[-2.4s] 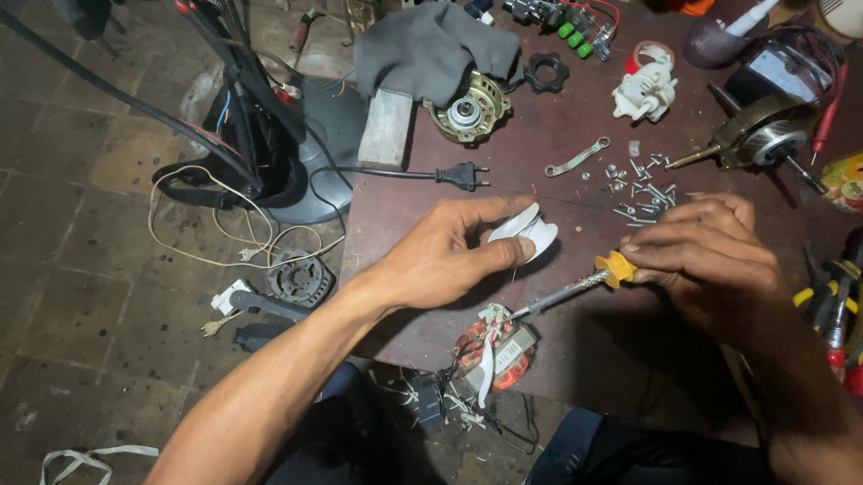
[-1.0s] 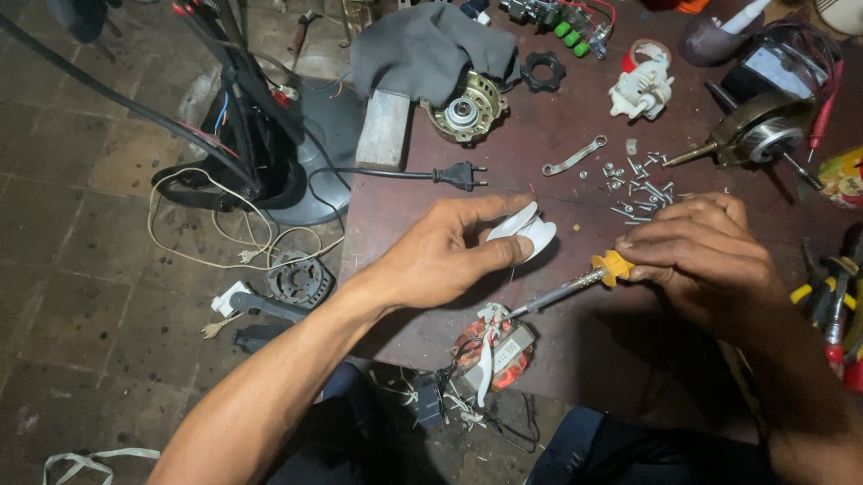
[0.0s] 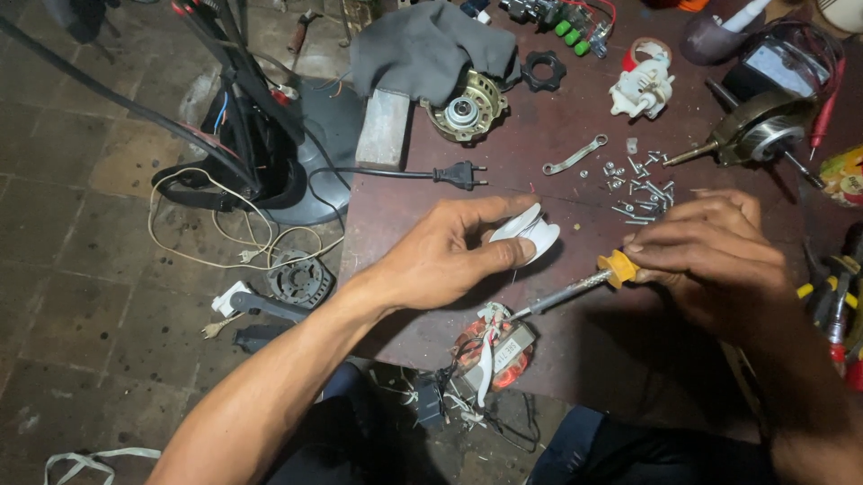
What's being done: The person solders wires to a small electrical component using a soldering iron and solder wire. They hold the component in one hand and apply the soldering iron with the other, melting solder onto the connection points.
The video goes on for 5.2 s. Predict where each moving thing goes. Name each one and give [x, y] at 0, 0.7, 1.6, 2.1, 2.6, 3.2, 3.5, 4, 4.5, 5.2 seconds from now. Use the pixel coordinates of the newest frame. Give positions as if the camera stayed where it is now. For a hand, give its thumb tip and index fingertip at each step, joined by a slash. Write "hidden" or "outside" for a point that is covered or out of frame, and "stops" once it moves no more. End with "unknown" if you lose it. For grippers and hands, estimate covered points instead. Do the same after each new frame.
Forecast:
white solder wire spool: [530, 232] [532, 234] [533, 235] [531, 234] [531, 232] [527, 227] [520, 223] [485, 207] [426, 229] [421, 264]
yellow-handled soldering iron: [615, 271] [614, 272] [613, 272] [612, 272] [611, 271] [613, 268] [616, 270] [640, 256] [801, 171] [598, 272]
left hand: [529, 248]/[537, 199] [530, 250]/[538, 201] [532, 252]/[536, 202] [532, 251]/[537, 200] [530, 249]/[538, 196] [526, 244]/[532, 194] [519, 238]/[527, 191] [479, 226]/[485, 190] [434, 251]/[403, 226] outside/[497, 464]
right hand: [648, 269]/[635, 266] [644, 265]/[634, 270] [639, 273]/[632, 273] [637, 273]/[633, 269] [632, 271]/[631, 269] [633, 270]/[632, 267] [640, 274]/[636, 267] [659, 258]/[665, 247] [812, 192]/[822, 178] [581, 318]/[592, 314]

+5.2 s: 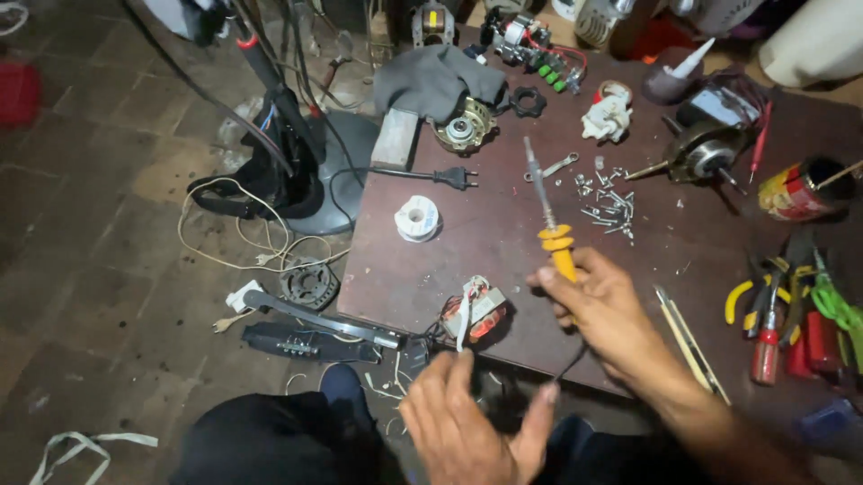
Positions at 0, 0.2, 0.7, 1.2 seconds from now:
yellow-handled soldering iron: [556, 238] [538, 244] [520, 270] [512, 301]
copper-wound motor stator with wires: [475, 313] [475, 313] [466, 311] [457, 317]
left hand: [552, 387]/[462, 353] [524, 369]/[440, 351] [516, 348]/[438, 338] [495, 324]/[416, 333]
right hand: [542, 275]/[552, 274] [529, 277]/[532, 276] [514, 303]/[512, 286] [511, 334]/[509, 314]

